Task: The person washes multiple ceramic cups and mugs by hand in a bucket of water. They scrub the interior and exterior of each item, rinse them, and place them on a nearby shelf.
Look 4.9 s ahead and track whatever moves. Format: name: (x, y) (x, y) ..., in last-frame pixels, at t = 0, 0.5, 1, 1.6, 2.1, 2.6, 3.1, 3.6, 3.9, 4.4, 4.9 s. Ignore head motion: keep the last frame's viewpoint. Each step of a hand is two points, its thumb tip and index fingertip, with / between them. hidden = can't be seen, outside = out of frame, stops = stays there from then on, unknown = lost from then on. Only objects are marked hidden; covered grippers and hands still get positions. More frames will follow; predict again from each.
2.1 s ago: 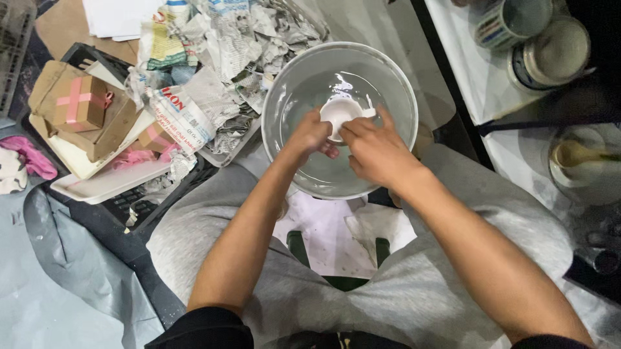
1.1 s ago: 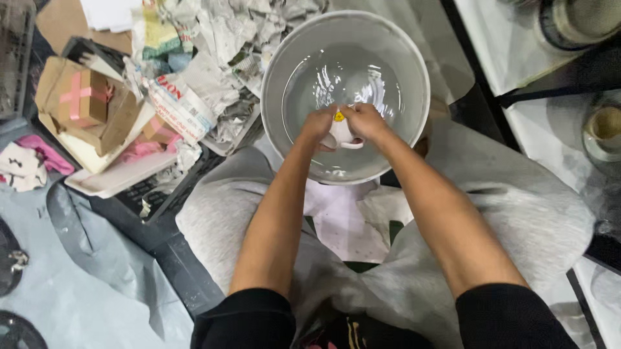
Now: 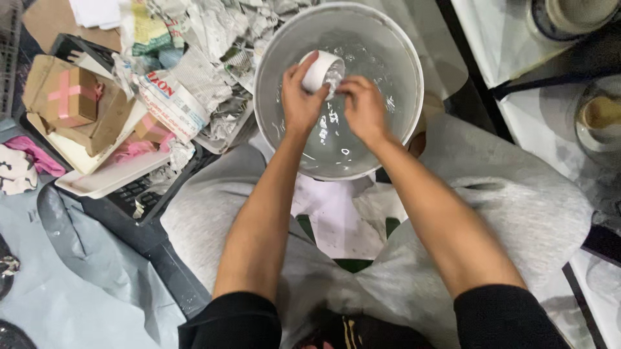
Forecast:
white mug with yellow motif: (323, 73) (338, 45) (358, 38) (367, 43) (367, 61) outside outside hidden hidden hidden hidden
left hand: (327, 89)/(315, 55) (337, 86)/(326, 26) (339, 93)/(324, 29) (300, 29)/(303, 35) (340, 79)/(327, 41) outside outside outside unknown
right hand: (348, 97)/(340, 87) (342, 69)/(346, 6) (329, 68)/(342, 18) (357, 58)/(365, 23) (361, 60)/(356, 45) outside outside outside outside (361, 112)/(355, 104) (340, 148)/(340, 132)

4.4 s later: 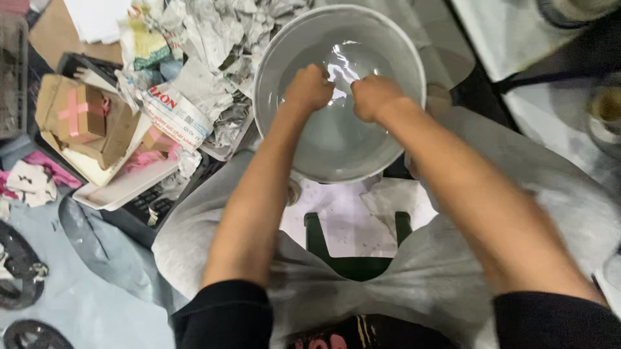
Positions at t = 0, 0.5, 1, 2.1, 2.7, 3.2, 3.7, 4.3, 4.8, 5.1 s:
white bowl with colorful geometric pattern: hidden hidden hidden (344, 103) (334, 102) (331, 111) (335, 104) (324, 96) (323, 96) (323, 106)
left hand: (329, 86)/(325, 77) (330, 119)/(330, 116) (340, 126)/(341, 126) (336, 96)/(338, 73) (332, 120)/(330, 103) (311, 88)/(334, 108) (314, 73)/(339, 81) (290, 69)/(321, 75) (314, 68)/(336, 60) (314, 62)/(338, 72)
right hand: (364, 107)/(358, 98) (348, 142)/(348, 126) (349, 100)/(350, 111) (366, 86)/(367, 58) (343, 135)/(334, 96) (330, 127)/(336, 124) (344, 61)/(348, 73) (327, 93)/(352, 41) (349, 58)/(346, 50) (367, 49)/(341, 69)

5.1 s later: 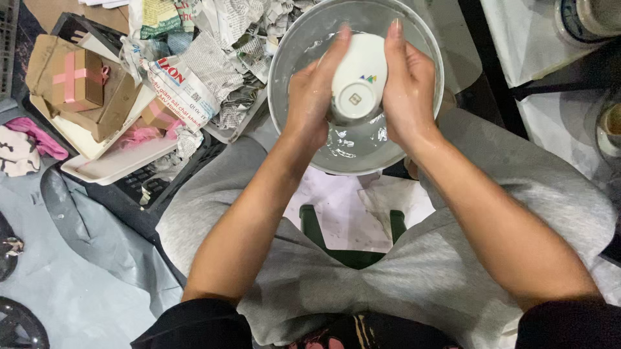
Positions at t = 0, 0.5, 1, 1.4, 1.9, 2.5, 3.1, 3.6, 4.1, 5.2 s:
white bowl with colorful geometric pattern: (358, 78) (362, 72) (355, 79) (364, 87) (358, 85) (351, 72) (360, 79) (355, 99) (355, 80) outside
left hand: (342, 39)/(357, 56) (324, 40)/(352, 44) (309, 48)/(336, 49) (336, 44)/(357, 61) (318, 58)/(340, 58) (311, 43)/(338, 42) (341, 36)/(364, 42) (332, 25)/(350, 60) (310, 24)/(340, 38) (441, 82)/(451, 65)
right hand: (397, 31)/(366, 51) (392, 31)/(372, 37) (393, 42)/(369, 47) (381, 42)/(363, 59) (365, 54)/(346, 67) (342, 99)/(338, 79) (366, 113)/(354, 88) (365, 77)/(362, 81) (387, 57)/(360, 56) outside

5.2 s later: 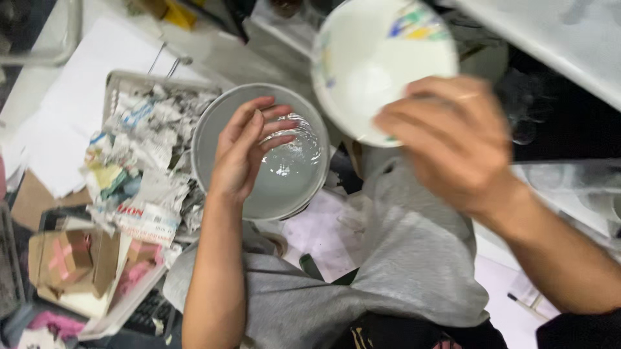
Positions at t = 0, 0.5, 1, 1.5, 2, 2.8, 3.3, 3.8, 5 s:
white bowl with colorful geometric pattern: (385, 70) (562, 20) hidden hidden hidden hidden hidden hidden hidden
white teacup with small colorful motifs: hidden hidden hidden (270, 125) hidden hidden (269, 143) (255, 147) (253, 150)
left hand: (256, 115)/(271, 100) (308, 133)/(307, 126) (298, 147)/(292, 138) (247, 163)/(243, 143) (294, 200)/(289, 181) (295, 196)/(289, 174) (294, 186)/(281, 172) (263, 133)/(248, 142) (244, 142)/(261, 134)
right hand: (403, 121)/(390, 116) (587, 52)/(585, 37) unknown

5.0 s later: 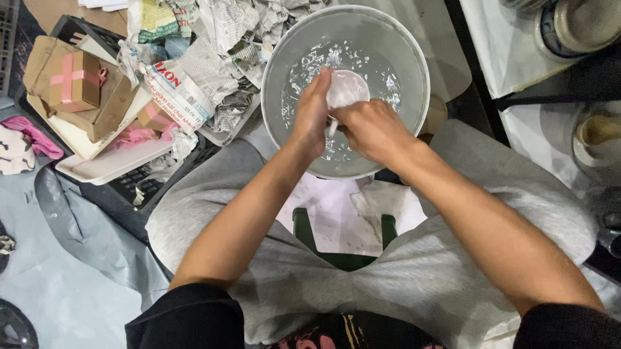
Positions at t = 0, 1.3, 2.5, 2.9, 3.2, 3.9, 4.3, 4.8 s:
white teacup with small colorful motifs: (345, 92) (346, 99) (338, 77) (337, 78) (355, 77) (358, 88) (343, 94) (356, 96)
left hand: (324, 68)/(342, 70) (330, 62)/(344, 77) (303, 54)/(336, 60) (300, 57)/(331, 64) (353, 73)/(359, 63) (352, 75)/(357, 80) (330, 72)/(339, 67) (334, 88)/(341, 73)
right hand: (351, 129)/(335, 117) (363, 65)/(347, 80) (330, 91)/(358, 37) (335, 88)/(342, 46) (377, 44)/(356, 49) (382, 51)/(359, 53) (329, 116)/(329, 63) (373, 75)/(381, 76)

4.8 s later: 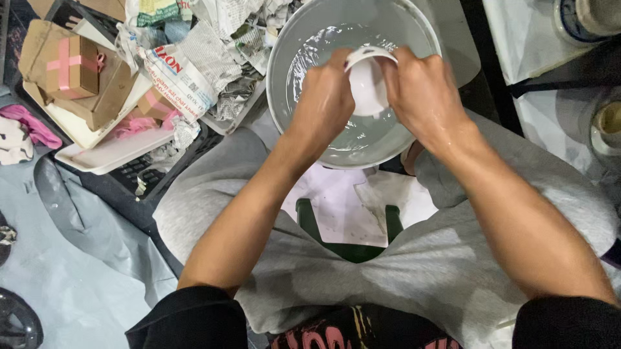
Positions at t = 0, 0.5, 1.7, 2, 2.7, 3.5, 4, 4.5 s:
white teacup with small colorful motifs: (370, 81) (365, 75) (365, 95) (356, 111) (357, 113) (357, 42) (387, 53) (372, 82)
left hand: (343, 74)/(350, 57) (348, 74)/(348, 80) (352, 85)/(341, 85) (346, 108)/(347, 93) (347, 119)/(345, 106) (337, 54)/(331, 16) (346, 67)/(371, 29) (334, 86)/(321, 44)
right hand: (385, 59)/(393, 60) (382, 79)/(383, 69) (376, 90)/(383, 81) (368, 124)/(372, 99) (358, 118)/(362, 97) (358, 56)/(386, 28) (359, 80)/(356, 56) (360, 101)/(366, 59)

